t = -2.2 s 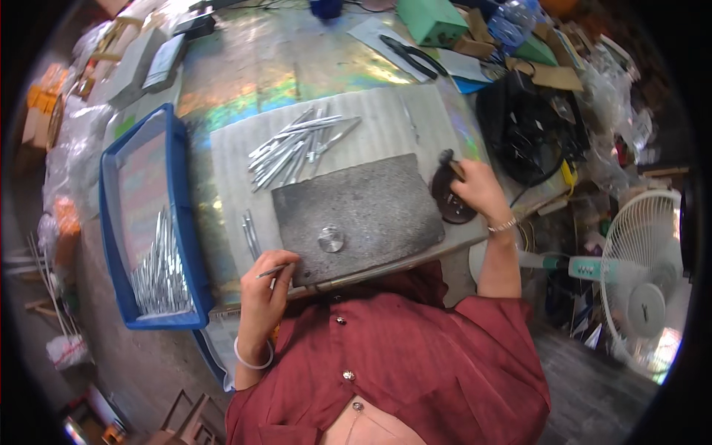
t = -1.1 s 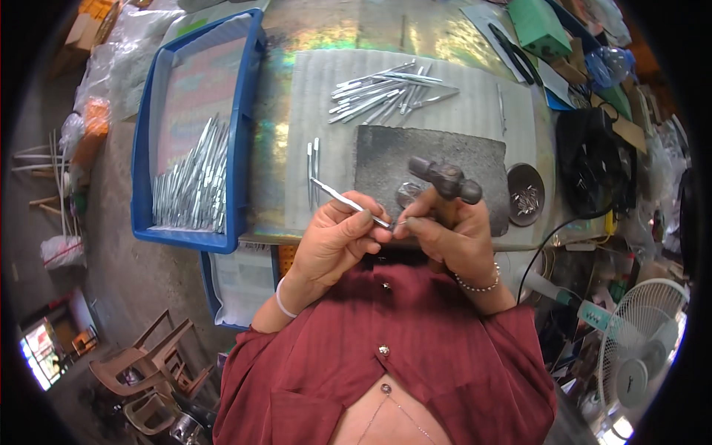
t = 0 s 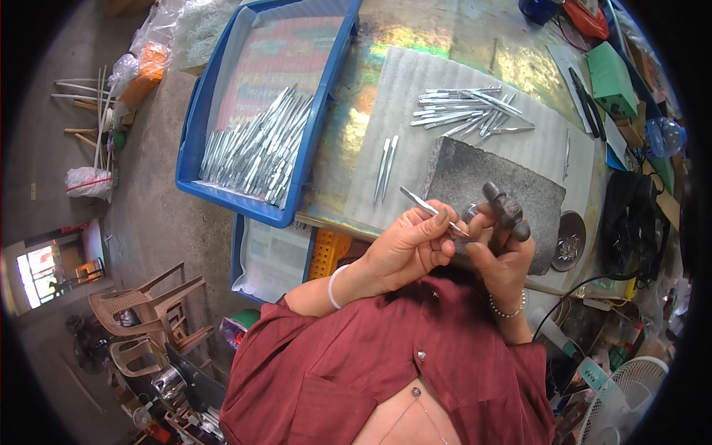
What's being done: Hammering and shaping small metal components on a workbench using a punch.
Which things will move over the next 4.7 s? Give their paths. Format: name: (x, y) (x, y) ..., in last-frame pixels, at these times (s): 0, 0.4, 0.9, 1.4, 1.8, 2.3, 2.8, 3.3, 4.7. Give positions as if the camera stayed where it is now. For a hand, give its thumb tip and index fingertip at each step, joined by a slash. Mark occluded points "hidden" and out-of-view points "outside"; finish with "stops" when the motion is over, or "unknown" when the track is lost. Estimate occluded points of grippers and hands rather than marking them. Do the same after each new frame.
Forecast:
ball-peen hammer with wooden handle: (503, 220) (509, 226) (499, 220) (509, 221) (514, 229) (491, 251) (536, 270) (517, 282) (533, 214)
tapered silver metal rod: (433, 211) (401, 194) (430, 192) (442, 200) (467, 240) (474, 239) (481, 238) (474, 235) (443, 180)
left hand: (436, 209)/(447, 211) (408, 202)/(416, 201) (453, 213)/(458, 207) (463, 217)/(466, 214) (457, 228)/(480, 224) (464, 237)/(481, 227) (465, 229)/(478, 225) (462, 227)/(479, 226) (453, 190)/(463, 201)
right hand: (469, 239)/(486, 210) (492, 239)/(503, 214) (487, 235)/(502, 210) (503, 242)/(508, 213) (504, 251)/(513, 215) (491, 267)/(500, 248) (531, 302)/(545, 266) (524, 306)/(545, 271) (533, 244)/(544, 213)

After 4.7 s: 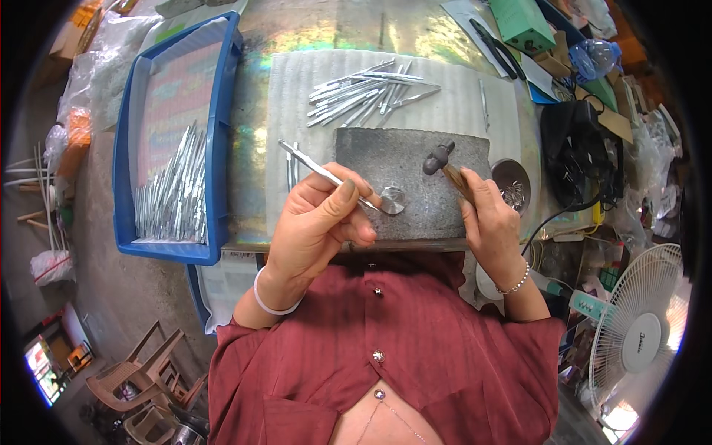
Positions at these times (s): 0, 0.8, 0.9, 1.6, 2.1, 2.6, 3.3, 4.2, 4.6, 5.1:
tapered silver metal rod: (329, 176) (308, 210) (328, 205) (385, 221) (383, 246) (381, 271) (382, 266) (395, 249) (402, 252) (416, 217)
silver metal rod with thumbscrew: (484, 105) (499, 95) (501, 94) (410, 222) (398, 228) (396, 237) (388, 261) (403, 249) (410, 251) (434, 219)
left hand: (343, 182)/(359, 189) (334, 217)/(341, 202) (346, 218)/(353, 206) (385, 234)/(389, 221) (389, 253)/(391, 239) (395, 249)/(396, 247) (393, 251)/(385, 257) (409, 233)/(397, 244) (418, 240)/(404, 246) (423, 214)/(416, 223)
right hand: (465, 205)/(465, 171) (485, 93)/(490, 86) (501, 97)/(505, 94) (404, 231)/(407, 217) (394, 238)/(399, 226) (396, 233)/(404, 231) (390, 226)/(400, 231) (406, 196)/(409, 209) (422, 199)/(424, 214) (457, 166)/(451, 179)

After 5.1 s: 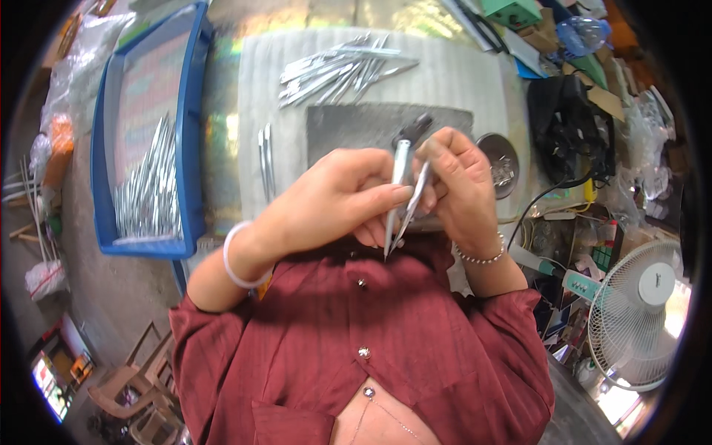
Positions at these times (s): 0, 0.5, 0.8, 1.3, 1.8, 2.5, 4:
tapered silver metal rod: (396, 195) (304, 187) (352, 182) (358, 227) (351, 240) stops
silver metal rod with thumbscrew: (416, 197) (474, 58) (473, 80) stops
left hand: (403, 191)/(397, 201) (292, 182)/(300, 166) (323, 172)/(325, 164) (355, 246)/(348, 240) (354, 242)/(355, 240) stops
right hand: (439, 138)/(434, 152) (467, 59)/(472, 51) (383, 211)/(371, 179) (356, 216)/(350, 213) (346, 209)/(345, 210) (346, 209)/(341, 211) (345, 212)/(350, 213)

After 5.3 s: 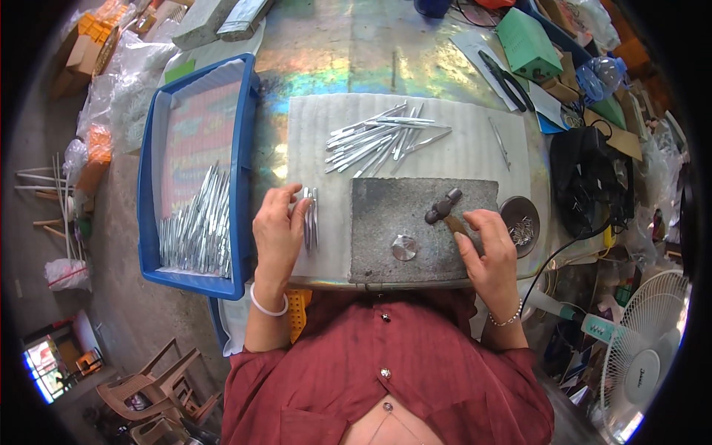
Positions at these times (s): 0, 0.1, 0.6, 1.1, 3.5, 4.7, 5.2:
ball-peen hammer with wooden handle: (454, 225) (455, 224) (448, 222) (445, 224) (514, 213) (429, 241) (416, 248)
tapered silver metal rod: hidden hidden (364, 120) (357, 92) (348, 253) (372, 252) (363, 254)
left hand: (308, 201)/(301, 188) (315, 181)/(311, 168) (354, 126)/(346, 124) (339, 108)/(331, 107) (366, 262)/(370, 255) (367, 251)/(380, 252) (364, 249)/(374, 249)
right hand: (464, 237)/(470, 216) (461, 240)/(468, 215) (456, 246)/(463, 216) (455, 248)/(460, 222) (499, 229)/(499, 221) (395, 266)/(408, 260) (398, 273)/(409, 242)

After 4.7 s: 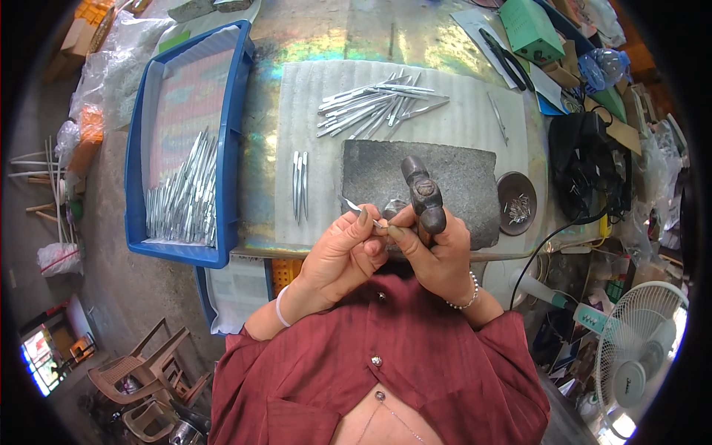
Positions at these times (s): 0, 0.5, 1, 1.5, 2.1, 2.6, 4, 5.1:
ball-peen hammer with wooden handle: (425, 206) (411, 213) (402, 202) (433, 201) (436, 200) (453, 187) (479, 224) (439, 268)
tapered silver metal rod: (364, 215) (354, 218) (331, 205) (354, 204) (361, 207) (353, 197) (404, 228) (400, 226)
left hand: (358, 213)/(372, 215) (355, 212)/(366, 212) (342, 212)/(348, 210) (382, 213)/(384, 211) (382, 213)/(385, 211) (381, 208)/(382, 208) (390, 226)/(397, 220) (388, 223)/(399, 219)
right hand: (388, 230)/(402, 224) (391, 239)/(403, 206) (394, 226)/(403, 192) (414, 221)/(426, 192) (418, 219)/(425, 190) (441, 205)/(439, 180) (460, 272)/(468, 218) (459, 293)/(464, 251)

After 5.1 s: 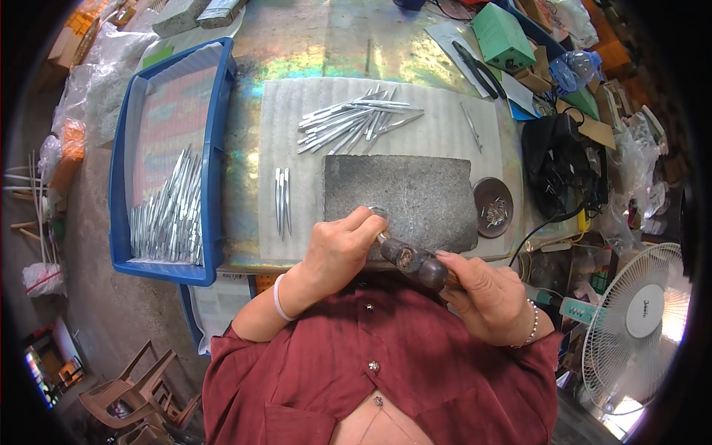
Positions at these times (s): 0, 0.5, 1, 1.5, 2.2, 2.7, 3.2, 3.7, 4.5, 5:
ball-peen hammer with wooden handle: (423, 269) (551, 383) (423, 262) (427, 194) (422, 201) stops
silver metal rod with thumbscrew: (471, 127) (471, 127) (471, 127) (471, 127) (480, 128) (487, 129) (387, 257) (376, 251) (381, 264) (380, 280)
tapered silver metal rod: (382, 235) (388, 235) (385, 233) (317, 194) (332, 242) (341, 244) (361, 241) (370, 253) (375, 284) (375, 283)
left hand: (369, 233)/(380, 228) (371, 233)/(381, 226) (368, 232)/(381, 227) (327, 199)/(344, 206) (347, 251)/(351, 239) (348, 246)/(360, 231) (369, 259)/(373, 241) (375, 274)/(375, 256) (384, 277)/(381, 265) (383, 269)/(374, 274)
right hand: (443, 293)/(444, 252) (475, 312)/(478, 278) (451, 298)/(446, 256) (440, 220)/(442, 190) (459, 115)/(466, 102) (486, 123)/(486, 118) (385, 253)/(386, 238) (373, 257)/(377, 248) (382, 256)/(389, 250) (380, 238)/(389, 246)

